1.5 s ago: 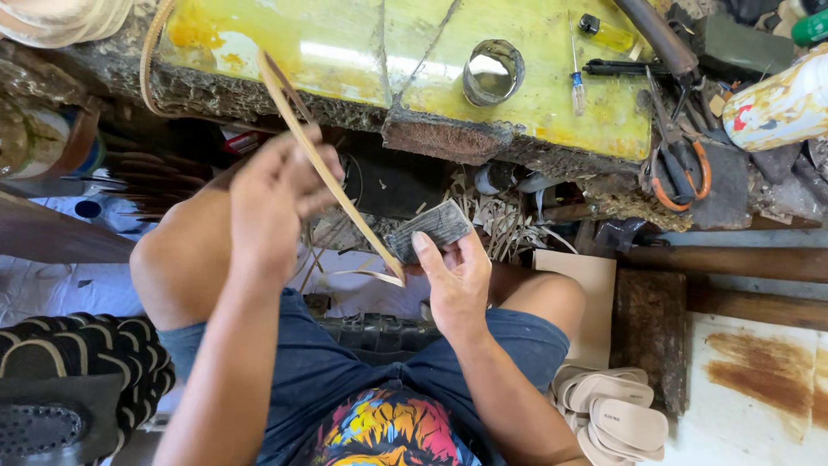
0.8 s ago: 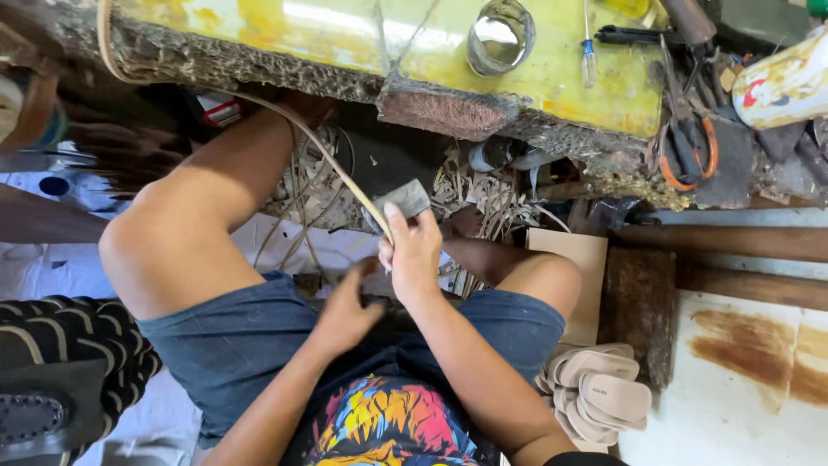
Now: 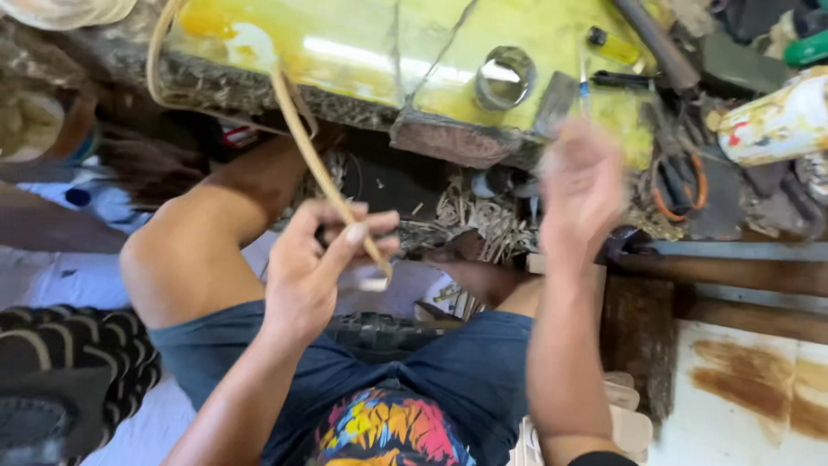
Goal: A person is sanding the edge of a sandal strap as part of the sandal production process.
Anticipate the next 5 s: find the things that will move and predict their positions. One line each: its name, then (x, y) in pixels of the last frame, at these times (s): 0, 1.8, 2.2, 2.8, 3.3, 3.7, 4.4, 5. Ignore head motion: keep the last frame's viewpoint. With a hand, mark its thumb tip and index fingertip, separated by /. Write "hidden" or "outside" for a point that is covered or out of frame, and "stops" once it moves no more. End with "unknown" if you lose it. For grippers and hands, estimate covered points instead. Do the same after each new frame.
long thin tan strap: (317, 168) (456, 187) (343, 250) (357, 137) (404, 180) (360, 117) (405, 139) (408, 151)
left hand: (359, 229)/(359, 222) (238, 46)/(222, 46) (287, 86)/(279, 75) (373, 187)/(373, 163) (420, 319)/(432, 298) (359, 260)/(375, 246) (375, 263)/(385, 251) (383, 257)/(383, 244)
right hand: (565, 152)/(553, 129) outside/(824, 367) (775, 336)/(739, 311) (429, 262)/(420, 244) (379, 118)/(334, 97) unknown

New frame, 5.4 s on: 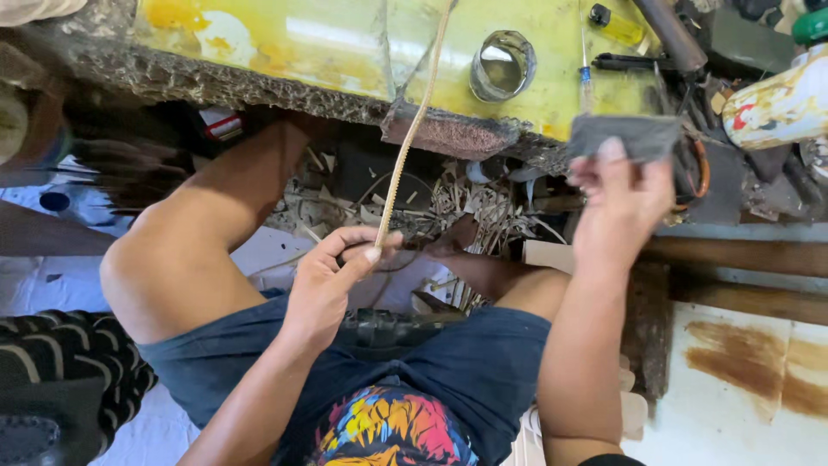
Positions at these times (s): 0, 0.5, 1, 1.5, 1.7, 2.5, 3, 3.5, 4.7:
long thin tan strap: (404, 153) (398, 122) (395, 98) (405, 115) (404, 115) (404, 117) (396, 119) (388, 125) (369, 116)
flat grey rectangular block: (624, 138) (526, 37) (630, 25) (471, 167) (453, 172) (450, 157) (450, 189) (459, 197) (444, 216)
left hand: (377, 252)/(380, 236) (380, 186)/(381, 172) (387, 141)/(386, 127) (398, 160)/(395, 145) (401, 154)/(398, 138) (402, 153)/(396, 136) (396, 142)/(391, 125) (384, 127)/(379, 109) (353, 69)/(346, 45)
right hand: (597, 143)/(602, 143) (521, 54)/(536, 50) (596, 42)/(615, 40) (473, 171)/(467, 166) (452, 178)/(453, 173) (442, 157)/(447, 158) (442, 192)/(448, 187) (452, 201)/(453, 197) (436, 222)/(439, 210)

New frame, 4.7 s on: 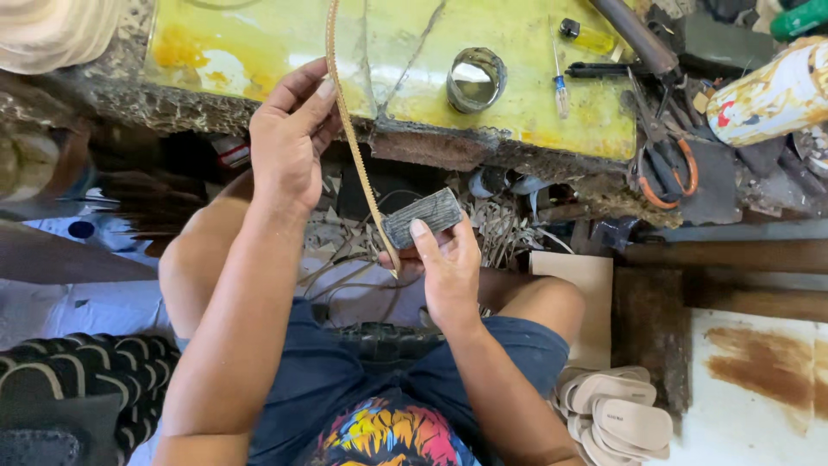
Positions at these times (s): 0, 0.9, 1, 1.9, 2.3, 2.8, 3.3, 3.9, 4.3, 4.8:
long thin tan strap: (349, 129) (323, 101) (327, 107) (334, 121) (325, 132) (321, 136) (292, 118) (293, 115) (302, 121) (298, 125)
flat grey rectangular block: (422, 217) (401, 163) (401, 165) (400, 173) (398, 188) (398, 203) (462, 160) (512, 36) (394, 179) (378, 174)
right hand: (417, 225)/(422, 215) (397, 167)/(408, 163) (397, 172)/(409, 166) (398, 181)/(412, 175) (395, 193)/(404, 185) (406, 209)/(415, 203) (453, 174)/(463, 169) (506, 48)/(515, 47) (396, 179)/(397, 173) (376, 179)/(380, 177)

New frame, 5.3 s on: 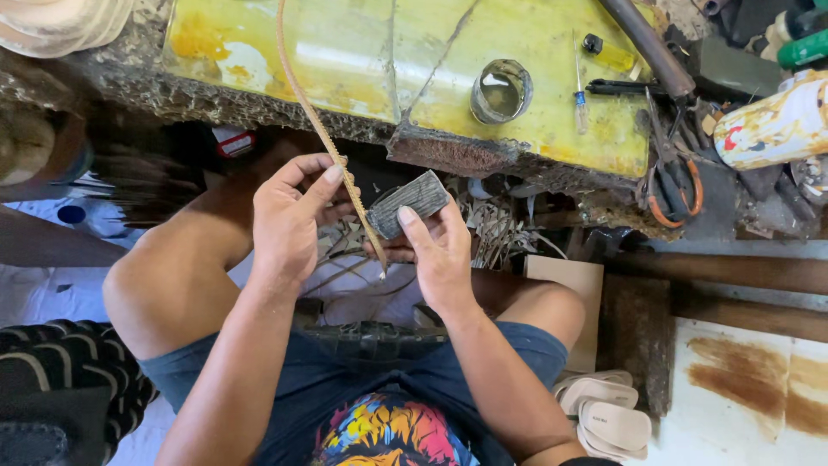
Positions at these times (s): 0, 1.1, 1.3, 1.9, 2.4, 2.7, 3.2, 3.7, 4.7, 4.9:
long thin tan strap: (323, 136) (329, 156) (332, 162) (349, 176) (361, 200) (367, 163) (388, 93) (390, 153) stops
flat grey rectangular block: (408, 205) (411, 228) (412, 235) (427, 264) (441, 293) (484, 295) (442, 234) (415, 275) (548, 64) (561, 110)
left hand: (339, 169)/(337, 165) (312, 130)/(308, 128) (305, 118)/(302, 115) (311, 97)/(308, 97) (319, 101)/(317, 101) (316, 55)/(320, 42) outside (364, 236)/(378, 228) (396, 256)/(396, 237) (400, 259)/(394, 230)
right hand: (402, 211)/(407, 203) (408, 234)/(413, 226) (408, 245)/(412, 230) (422, 273)/(429, 255) (435, 302)/(439, 292) (479, 303)/(477, 289) (443, 245)/(445, 228) (408, 282)/(415, 272) (537, 77)/(549, 75) (550, 111)/(556, 113)

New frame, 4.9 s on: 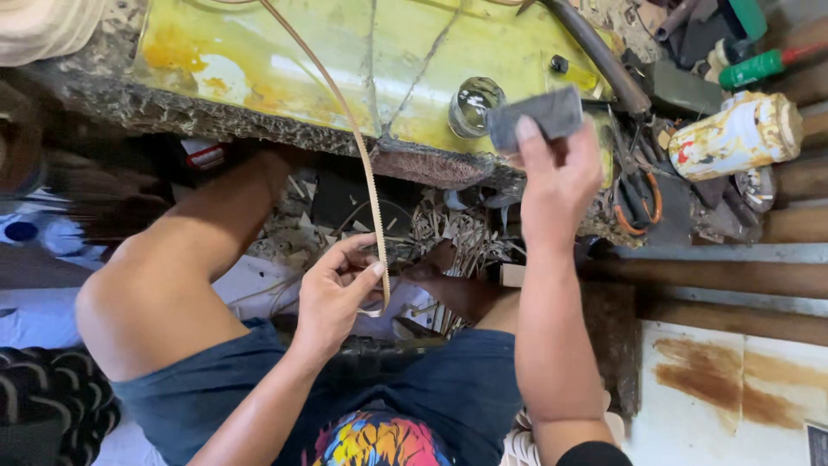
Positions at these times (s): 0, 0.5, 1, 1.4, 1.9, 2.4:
long thin tan strap: (365, 162) (367, 161) (367, 167) (371, 176) (372, 185) (375, 200)
flat grey rectangular block: (534, 119) (411, 163) (409, 174) (418, 205) (425, 239) (428, 262)
right hand: (525, 119)/(530, 121) (406, 169)/(414, 163) (405, 177)/(413, 172) (413, 209)/(422, 203) (418, 242)/(428, 237) (434, 263)/(439, 255)

